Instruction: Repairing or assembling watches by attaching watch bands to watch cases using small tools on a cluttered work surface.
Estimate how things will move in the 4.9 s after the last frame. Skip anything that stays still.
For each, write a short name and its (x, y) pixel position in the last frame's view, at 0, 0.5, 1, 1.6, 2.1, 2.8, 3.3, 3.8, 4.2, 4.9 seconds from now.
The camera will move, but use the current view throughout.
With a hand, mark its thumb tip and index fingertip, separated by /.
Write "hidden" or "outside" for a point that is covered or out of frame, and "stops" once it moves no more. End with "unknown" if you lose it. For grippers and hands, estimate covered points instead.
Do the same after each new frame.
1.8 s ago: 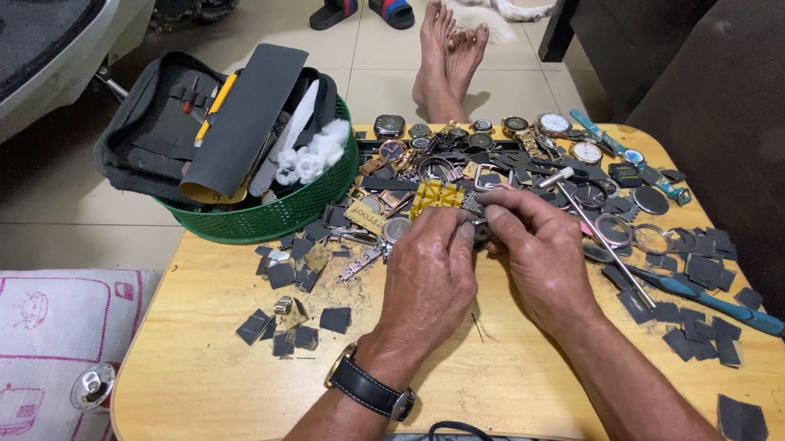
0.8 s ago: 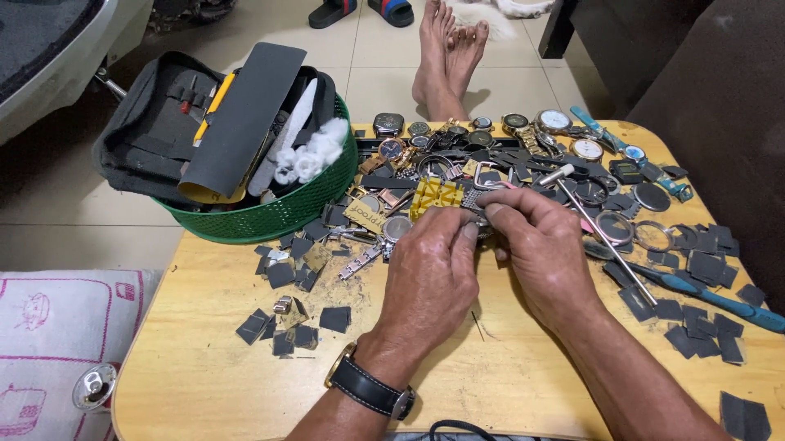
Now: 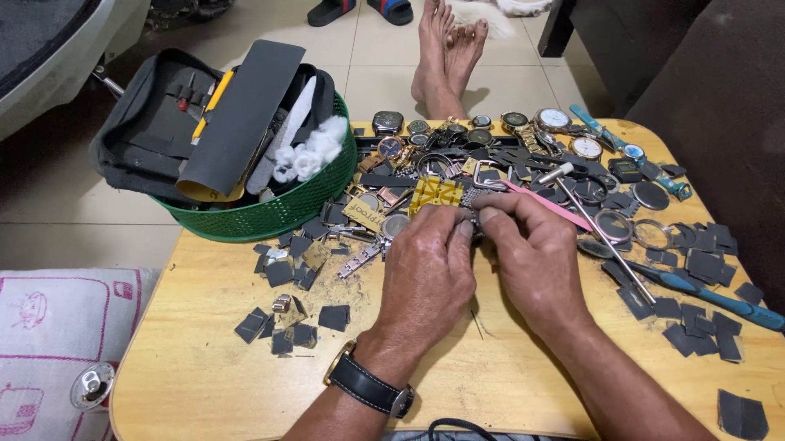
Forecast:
left hand: (459, 224)/(474, 224) (453, 218)/(471, 223) (455, 219)/(470, 225) (447, 218)/(468, 223) (452, 215)/(468, 214) (452, 219)/(466, 217) (468, 228)/(479, 227) (474, 232)/(487, 231) stops
right hand: (487, 217)/(472, 206) (473, 216)/(462, 207) (475, 210)/(463, 206) (473, 212)/(464, 204) (472, 213)/(473, 208) (492, 208)/(493, 190) (480, 204)/(482, 195) (488, 205)/(477, 196) (480, 209)/(472, 197) (492, 206)/(487, 196)

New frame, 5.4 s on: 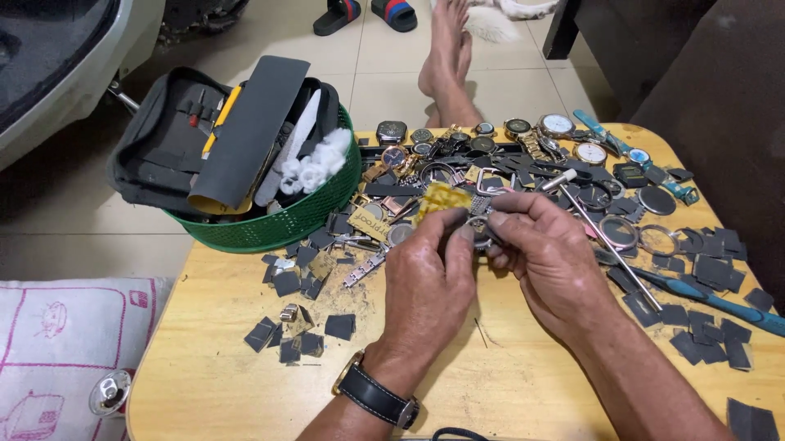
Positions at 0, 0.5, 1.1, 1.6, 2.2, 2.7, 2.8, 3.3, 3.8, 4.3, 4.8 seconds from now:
silver metal-band watch: (480, 227) (479, 246) (496, 270) (510, 271) (475, 247) (489, 245) (487, 241) (484, 237) (483, 241) stops
left hand: (465, 232)/(465, 215) (457, 235)/(469, 225) (487, 262)/(492, 259) (496, 266)/(503, 252) (461, 241)/(466, 237) (476, 247)/(482, 232) (471, 244)/(478, 234) (482, 251)/(482, 257) (480, 245)/(481, 247) (472, 245)/(483, 243) (473, 246)/(482, 241)
right hand: (490, 215)/(495, 200) (479, 222)/(487, 210) (507, 249)/(505, 239) (513, 243)/(507, 238) (486, 238)/(467, 224) (495, 221)/(485, 217) (494, 220)/(485, 211) (493, 225)/(488, 196) (493, 225)/(485, 225) (491, 230)/(476, 214) (492, 238)/(483, 224)

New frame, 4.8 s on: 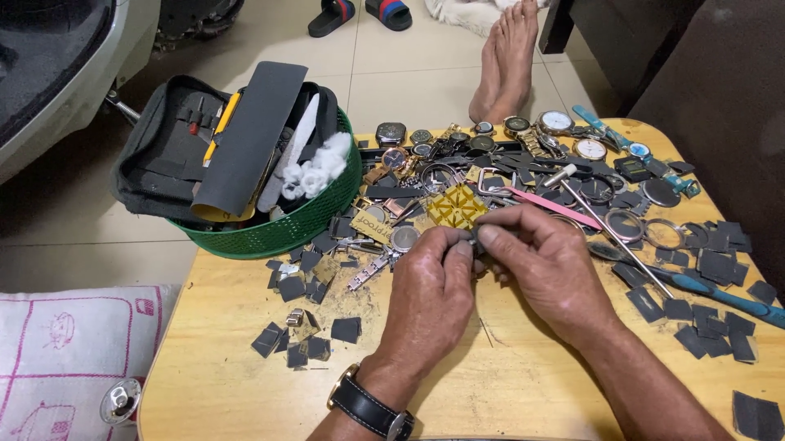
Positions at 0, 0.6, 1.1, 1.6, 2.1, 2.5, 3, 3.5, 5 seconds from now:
left hand: (469, 252)/(479, 246) (474, 251)/(479, 255) (474, 253)/(480, 256) (476, 254)/(481, 259) stops

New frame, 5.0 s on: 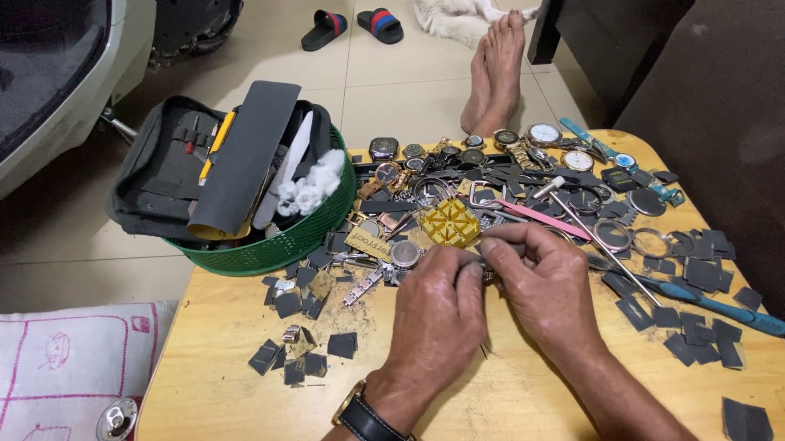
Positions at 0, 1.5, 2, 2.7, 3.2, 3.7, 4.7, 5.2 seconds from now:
left hand: (476, 272)/(479, 278) (468, 268)/(476, 267) (446, 256)/(469, 258) (472, 269)/(479, 267) (459, 259)/(477, 254) (453, 258)/(471, 252) (458, 258)/(474, 252) (463, 263)/(477, 254)
right hand: (488, 253)/(484, 241) (484, 259)/(478, 246) (488, 247)/(482, 237) (485, 249)/(478, 240) (500, 240)/(487, 229) (493, 252)/(471, 231) (480, 250)/(484, 242) (494, 247)/(493, 224)

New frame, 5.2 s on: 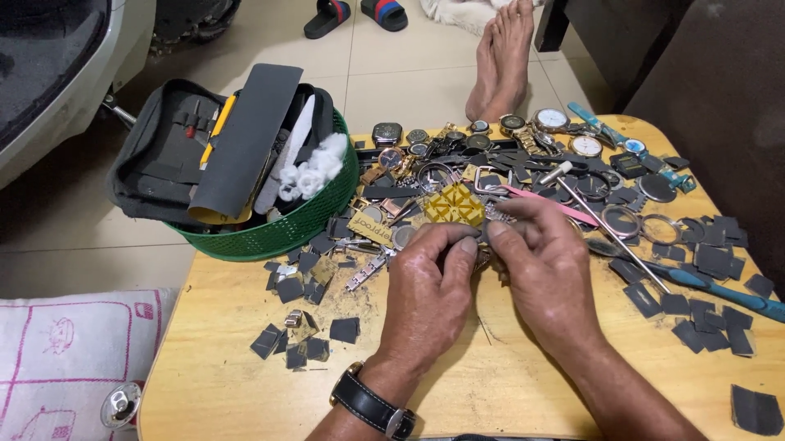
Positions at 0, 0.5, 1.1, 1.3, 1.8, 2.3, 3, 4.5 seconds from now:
right hand: (495, 229)/(495, 206) (487, 235)/(481, 222) (480, 237)/(470, 224) (486, 237)/(468, 222) (493, 237)/(475, 222) (496, 232)/(481, 218) (485, 242)/(465, 224) (490, 234)/(481, 219)

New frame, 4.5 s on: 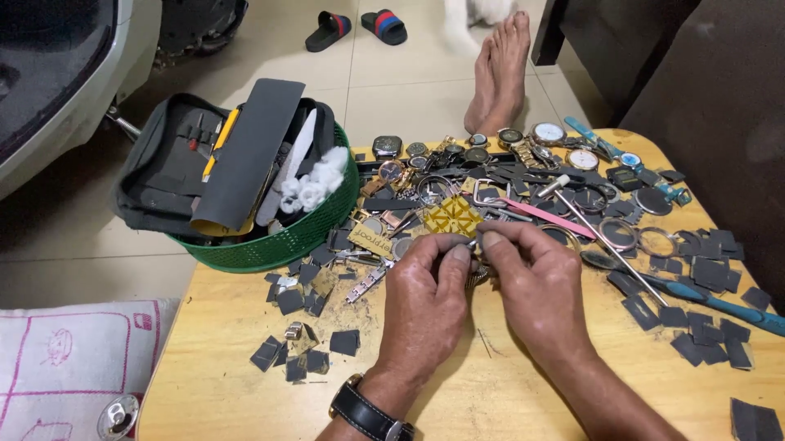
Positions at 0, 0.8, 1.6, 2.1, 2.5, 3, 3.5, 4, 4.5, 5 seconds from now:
left hand: (468, 258)/(476, 251) (473, 260)/(481, 253) (458, 253)/(471, 254) (454, 247)/(466, 252) (480, 260)/(485, 256) (467, 256)/(469, 248) (470, 260)/(469, 250) (477, 268)/(482, 257) stops
right hand: (489, 247)/(480, 231) (488, 250)/(480, 236) (481, 243)/(475, 237) (481, 243)/(470, 244) (490, 240)/(478, 229) (477, 251)/(466, 239) (491, 238)/(477, 235) (485, 244)/(478, 229) (483, 249)/(482, 233) (478, 244)/(471, 235)

